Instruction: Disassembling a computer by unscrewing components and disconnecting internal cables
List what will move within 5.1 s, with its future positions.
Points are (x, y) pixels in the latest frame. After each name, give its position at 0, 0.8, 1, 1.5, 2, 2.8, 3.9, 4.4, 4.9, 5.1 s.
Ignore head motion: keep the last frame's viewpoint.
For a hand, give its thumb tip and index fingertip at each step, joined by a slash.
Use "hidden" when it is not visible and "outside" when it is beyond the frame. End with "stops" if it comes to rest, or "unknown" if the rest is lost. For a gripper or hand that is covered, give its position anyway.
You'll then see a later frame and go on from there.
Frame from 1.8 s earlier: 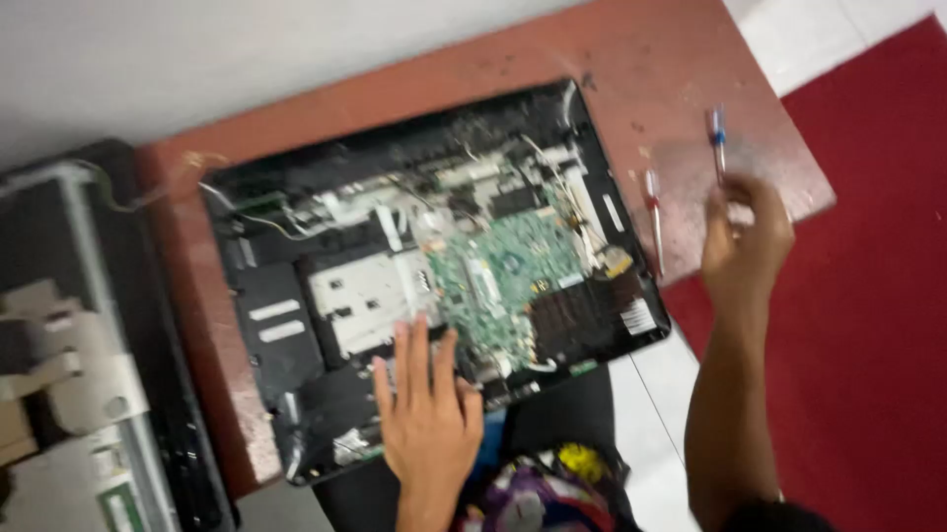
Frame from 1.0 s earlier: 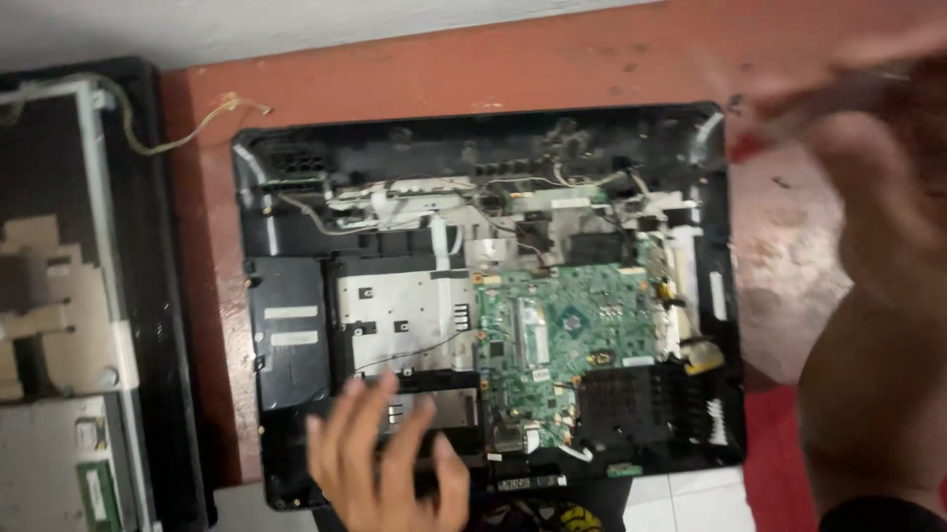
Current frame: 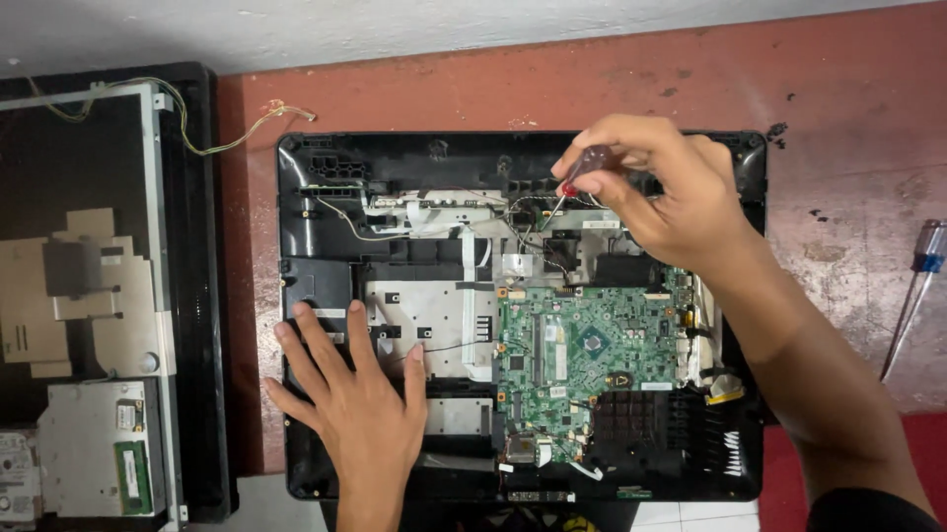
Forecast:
red-handled screwdriver: (568, 191) (563, 190) (562, 190) (558, 199) (570, 202) (572, 212) (565, 217) (570, 214) (569, 223) (580, 208)
right hand: (578, 179)/(580, 145) (579, 181)/(574, 145) (577, 182)/(576, 148) (576, 187)/(565, 145) (583, 190)/(573, 174) (592, 208)/(588, 205) (584, 217)/(574, 210) (591, 205)/(586, 208) (586, 221)/(580, 215) (596, 187)/(558, 206)

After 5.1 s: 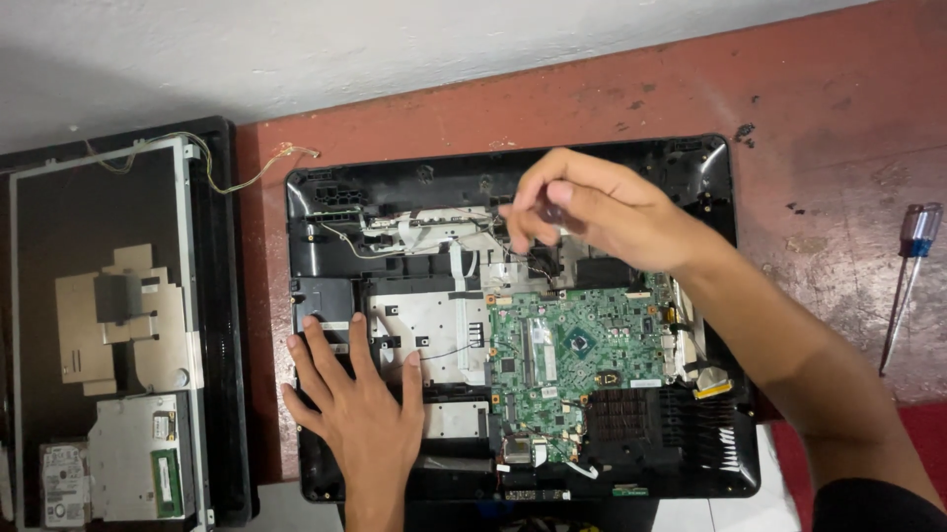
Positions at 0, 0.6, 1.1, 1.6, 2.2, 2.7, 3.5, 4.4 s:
red-handled screwdriver: (545, 214) (548, 208) (542, 209) (539, 201) (543, 207) (542, 190) (539, 200) (598, 213)
left hand: (411, 354)/(357, 320) (409, 357)/(357, 321) (409, 355)/(356, 319) (410, 355)/(358, 320) (409, 355)/(357, 319) (409, 354)/(357, 320) (410, 358)/(356, 318) (432, 368)/(397, 346)
right hand: (554, 194)/(521, 213) (557, 188)/(530, 225) (554, 200)/(510, 216) (556, 187)/(504, 191) (551, 187)/(508, 207) (554, 177)/(513, 184) (552, 183)/(520, 210) (663, 151)/(623, 161)

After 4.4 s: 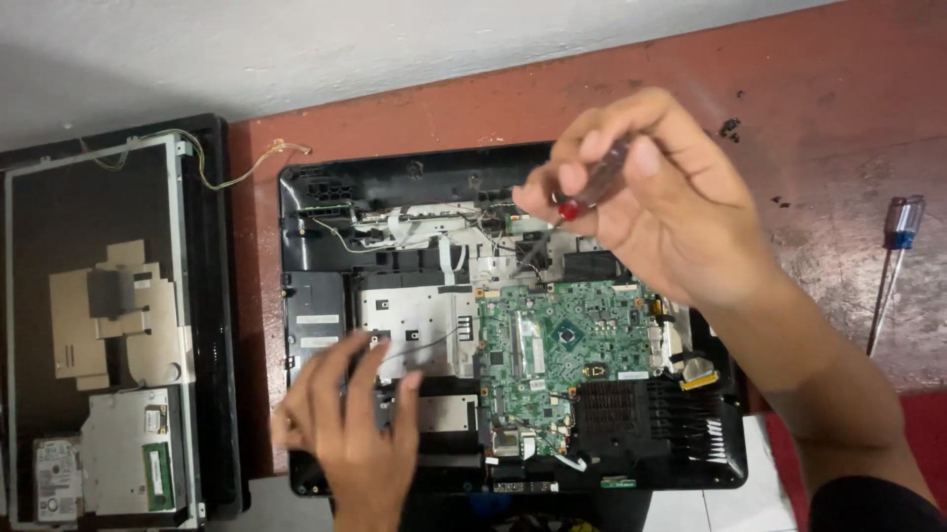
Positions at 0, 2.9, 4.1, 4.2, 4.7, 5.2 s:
red-handled screwdriver: (568, 211) hidden (756, 106) (780, 96) (800, 105) (703, 105)
grey display cable with yellow-tabbed connector: (663, 318) (663, 318) (663, 318) (663, 318) (629, 285) (616, 302)
left hand: (417, 367)/(382, 345) (527, 183)/(510, 140) (578, 250)/(595, 212) (582, 257)/(610, 219) (586, 257)/(580, 247) (618, 288)/(567, 275)
right hand: (631, 149)/(590, 159) outside (878, 17)/(831, 93) (917, 4)/(860, 86) outside/(877, 91) (760, 19)/(744, 83)

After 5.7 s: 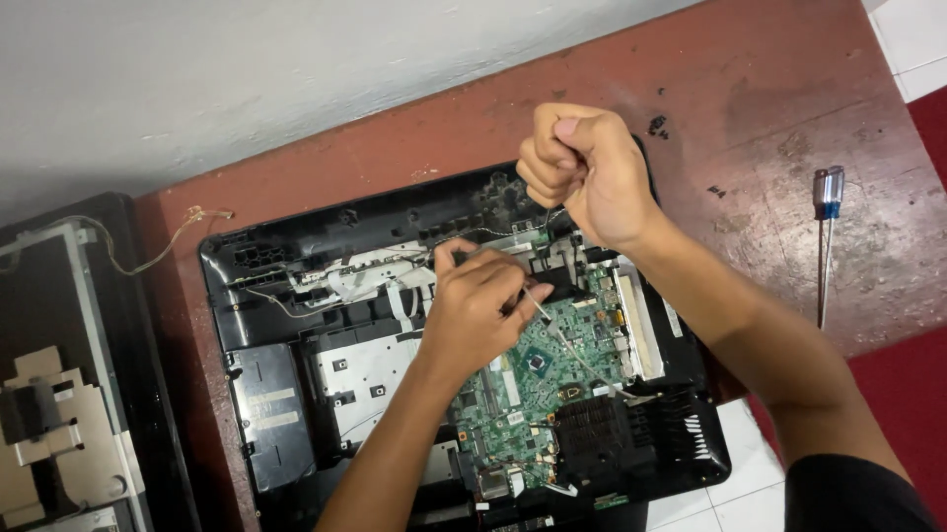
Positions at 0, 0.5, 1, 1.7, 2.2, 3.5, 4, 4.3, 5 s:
red-handled screwdriver: (570, 174) (563, 197) (572, 185) (563, 216) (563, 203) (573, 179) (576, 191) (565, 210) (566, 191)
right hand: (559, 132)/(575, 163) (579, 178)/(565, 184) (587, 160)/(560, 181) (587, 209)/(565, 228) (575, 181)/(558, 189) (587, 162)/(561, 176) (602, 172)/(564, 178) (582, 183)/(557, 211) (596, 158)/(530, 180)

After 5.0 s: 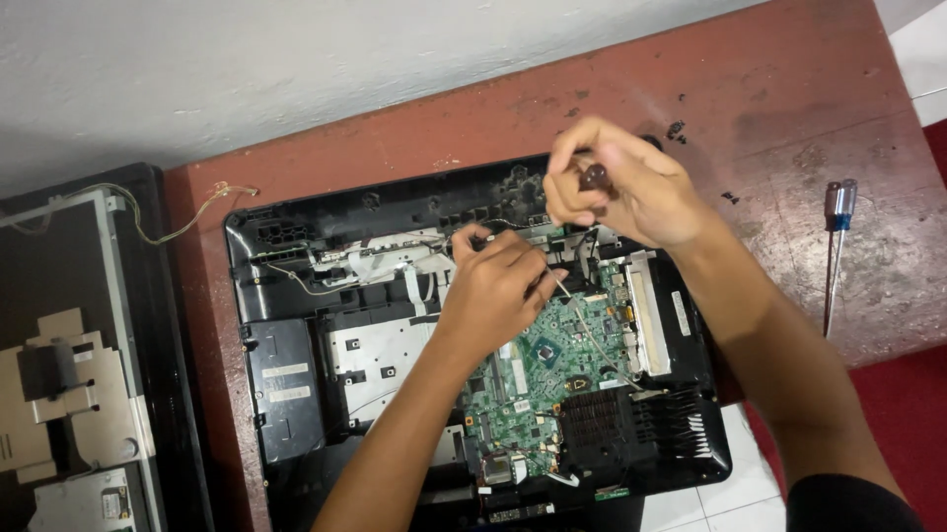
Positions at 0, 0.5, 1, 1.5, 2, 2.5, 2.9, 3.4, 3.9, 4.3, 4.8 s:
red-handled screwdriver: (590, 180) (596, 176) (586, 183) (590, 182) (588, 171) (594, 167) (588, 167) (593, 168) (629, 145) (798, 111) (835, 128)
grey display cable with yellow-tabbed connector: (582, 321) (582, 320) (580, 319) (580, 318) (580, 318) (580, 318) (581, 317) (584, 316) (582, 317) (587, 311) (642, 344)
left hand: (561, 270)/(534, 285) (561, 270)/(533, 286) (562, 269)/(534, 286) (560, 270)/(532, 286) (564, 271)/(534, 288) (561, 270)/(532, 287) (561, 271)/(535, 280) (560, 271)/(535, 279) (569, 279)/(536, 280) (543, 265)/(532, 282) (702, 224)/(694, 200)
right hand: (622, 149)/(556, 168) (620, 157)/(574, 169) (614, 161)/(567, 171) (613, 161)/(568, 176) (599, 152)/(564, 187) (609, 146)/(575, 174) (601, 147)/(567, 175) (609, 145)/(575, 171) (667, 110)/(630, 130) outside/(934, 33) outside/(932, 64)

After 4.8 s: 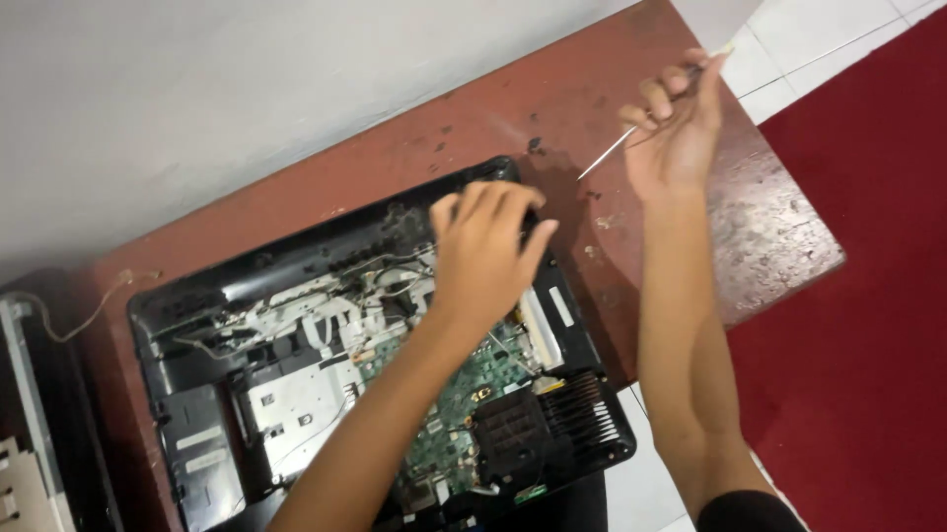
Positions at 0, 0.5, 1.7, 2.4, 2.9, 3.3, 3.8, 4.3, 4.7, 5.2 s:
red-handled screwdriver: (645, 123) (648, 121) (685, 116) (682, 117) (682, 118) (672, 123) (682, 169) (619, 321) (591, 344) (591, 344)
left hand: (549, 225)/(536, 206) (582, 191)/(572, 191) (572, 186)/(591, 197) (559, 189)/(597, 181) (558, 191)/(599, 187) (574, 221)/(623, 230) (403, 525)/(399, 493) outside/(356, 512) outside/(353, 516) outside/(354, 520)
right hand: (722, 58)/(695, 59) (717, 61)/(688, 62) (763, 71)/(742, 63) (768, 74)/(748, 65) (768, 75)/(746, 66) (754, 78)/(737, 64) (754, 128)/(757, 123) (636, 337)/(651, 333) (620, 291)/(623, 283) (428, 289)/(433, 268)

